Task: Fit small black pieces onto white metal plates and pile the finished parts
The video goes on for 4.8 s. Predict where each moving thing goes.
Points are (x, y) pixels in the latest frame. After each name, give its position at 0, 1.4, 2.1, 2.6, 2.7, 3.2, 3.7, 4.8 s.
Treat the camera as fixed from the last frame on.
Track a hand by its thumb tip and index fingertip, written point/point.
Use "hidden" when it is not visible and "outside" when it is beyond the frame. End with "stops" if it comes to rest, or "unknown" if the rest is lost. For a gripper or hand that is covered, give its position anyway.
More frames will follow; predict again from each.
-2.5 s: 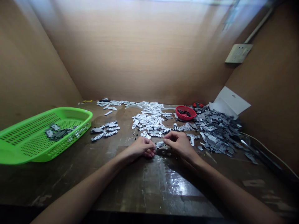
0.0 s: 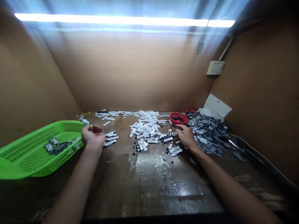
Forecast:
grey metal plate: hidden hidden hidden (172, 132) (166, 138) (156, 143) (156, 148) (155, 148)
left hand: (94, 124)/(94, 125) (149, 146)/(151, 144) (150, 146)/(152, 145) (155, 148)/(156, 146) (157, 149)/(157, 147) (155, 146)/(152, 150) (153, 147)/(151, 153) (154, 147)/(152, 153)
right hand: (178, 130)/(175, 126) (173, 135)/(169, 131) (185, 130)/(184, 130) (174, 133)/(171, 126) (167, 140)/(164, 134) (165, 146)/(163, 144) (168, 142)/(165, 140) (171, 138)/(169, 138)

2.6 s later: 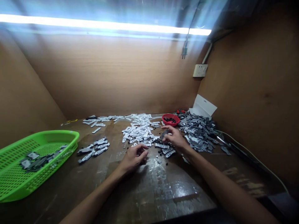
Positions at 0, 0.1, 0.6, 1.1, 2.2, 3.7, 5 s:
grey metal plate: (164, 134) (158, 140) (149, 147) (149, 151) (148, 151) (150, 152) (150, 154)
left hand: (148, 152)/(149, 150) (150, 153)/(151, 151) (148, 149)/(146, 154) (147, 151)/(145, 158) stops
right hand: (166, 135)/(163, 128) (160, 142)/(157, 136) (158, 148)/(157, 147) (161, 144)/(158, 143) (164, 140)/(163, 140) (159, 141)/(159, 141) (155, 147)/(158, 151)

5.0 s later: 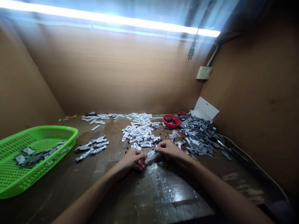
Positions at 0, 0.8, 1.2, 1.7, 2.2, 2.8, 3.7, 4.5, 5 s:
right hand: (156, 149)/(159, 153) (168, 139)/(167, 139) (167, 141)/(167, 140) (167, 135)/(165, 136) (163, 146)/(161, 146) (163, 145)/(159, 144) (149, 157)/(147, 155) (156, 147)/(152, 145) (158, 137)/(154, 138)

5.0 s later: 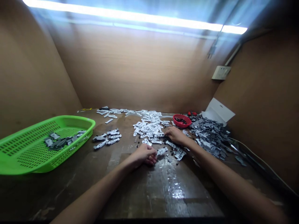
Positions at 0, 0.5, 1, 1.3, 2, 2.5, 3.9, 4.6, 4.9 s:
grey metal plate: (162, 152) (162, 151) (162, 151) (162, 151) (163, 152) (162, 151) (161, 149) (90, 117) hidden
narrow white metal strip: hidden hidden (172, 130) (167, 137) (163, 150) (162, 150) (161, 147) (91, 117) hidden
left hand: (158, 153)/(157, 156) (158, 153)/(157, 155) (159, 152)/(157, 155) (159, 153)/(158, 156) (160, 153)/(158, 155) (160, 153)/(158, 156) (159, 148)/(156, 151) (99, 120)/(103, 121) (138, 130)/(137, 128)
right hand: (168, 135)/(164, 136) (173, 136)/(169, 136) (176, 135)/(173, 131) (173, 137)/(170, 133) (166, 146)/(166, 146) (166, 146)/(166, 146) (165, 144)/(168, 147) (177, 132)/(175, 128) (174, 136)/(171, 136)

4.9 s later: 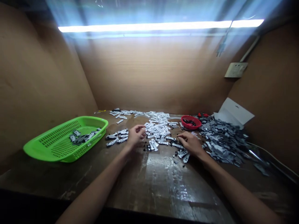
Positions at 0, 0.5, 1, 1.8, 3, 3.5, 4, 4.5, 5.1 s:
grey metal plate: hidden hidden hidden hidden hidden (171, 143) (166, 155) (166, 146) (166, 147)
left hand: (144, 130)/(143, 128) (160, 149)/(161, 148) (158, 147)/(159, 148) (156, 146)/(157, 146) (155, 143)/(158, 140) (162, 146)/(164, 142) (165, 150)/(163, 152) (163, 147)/(162, 149) (162, 146)/(162, 149)
right hand: (180, 137)/(177, 137) (181, 138)/(177, 136) (178, 142)/(176, 141) (180, 140)/(180, 140) (186, 128)/(185, 130) (175, 141)/(176, 143) (172, 149)/(170, 149) (173, 145)/(172, 144) (174, 144)/(173, 143)

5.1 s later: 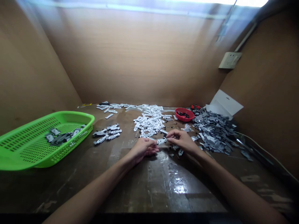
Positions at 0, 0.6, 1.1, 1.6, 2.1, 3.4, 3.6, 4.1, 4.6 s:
grey metal plate: (161, 141) (164, 146) (164, 146) (164, 146) (159, 149) (163, 147) stops
narrow white metal strip: (164, 131) (164, 131) (164, 131) (164, 131) (164, 131) (164, 131) (164, 131) (166, 132) (172, 129)
left hand: (158, 141)/(157, 144) (160, 145)/(158, 148) stops
right hand: (169, 138)/(168, 137) (175, 133)/(174, 132) (175, 132)/(174, 132) (173, 133)/(172, 131) (163, 147)/(159, 146) (174, 132)/(172, 131) (186, 126)/(184, 126) (171, 135)/(166, 132) (174, 131)/(172, 130)

